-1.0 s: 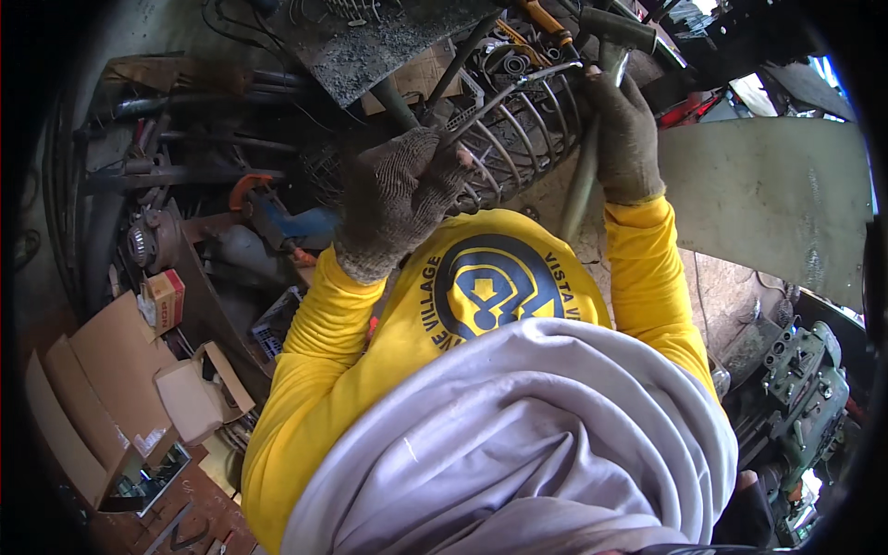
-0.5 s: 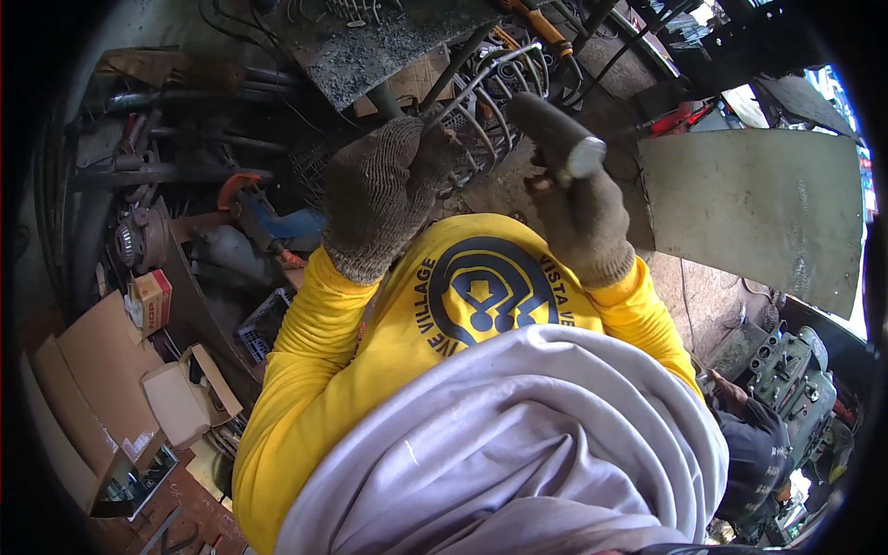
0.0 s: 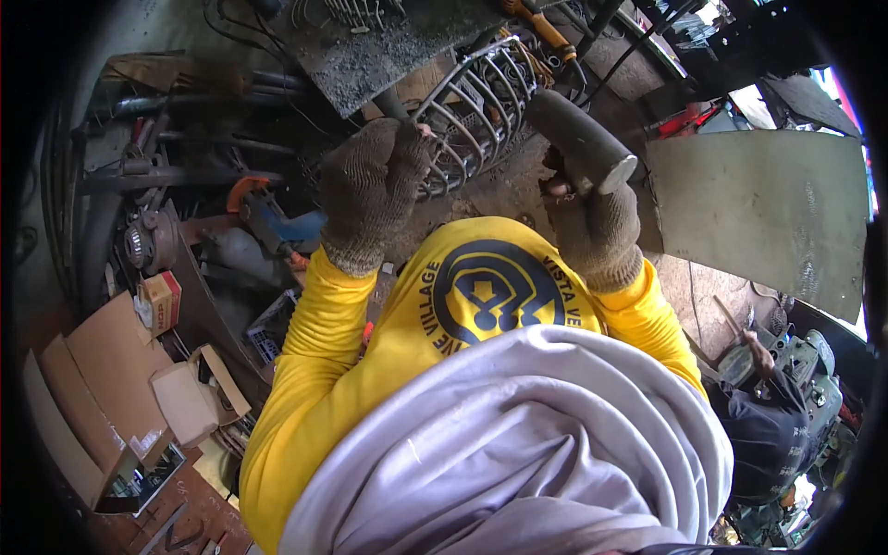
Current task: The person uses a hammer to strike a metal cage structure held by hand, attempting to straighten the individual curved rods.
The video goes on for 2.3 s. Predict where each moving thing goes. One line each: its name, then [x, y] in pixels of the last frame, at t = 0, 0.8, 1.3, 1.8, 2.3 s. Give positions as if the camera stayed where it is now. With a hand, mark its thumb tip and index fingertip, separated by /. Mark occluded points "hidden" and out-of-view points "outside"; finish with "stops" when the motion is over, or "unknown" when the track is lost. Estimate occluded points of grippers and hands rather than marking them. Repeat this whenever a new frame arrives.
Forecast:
metal hammer with cylindrical head: [580, 147] [609, 114] [613, 122] [553, 145] [559, 137]
metal cage of curved rods: [472, 115] [483, 130] [498, 127] [470, 119] [457, 109]
left hand: [426, 132]/[415, 130] [392, 125]/[395, 136] [432, 125]/[421, 136] [418, 123]/[406, 124] [404, 114]/[394, 122]
right hand: [554, 184]/[557, 134] [595, 134]/[588, 115] [584, 138]/[604, 103] [533, 189]/[535, 147] [533, 179]/[542, 145]

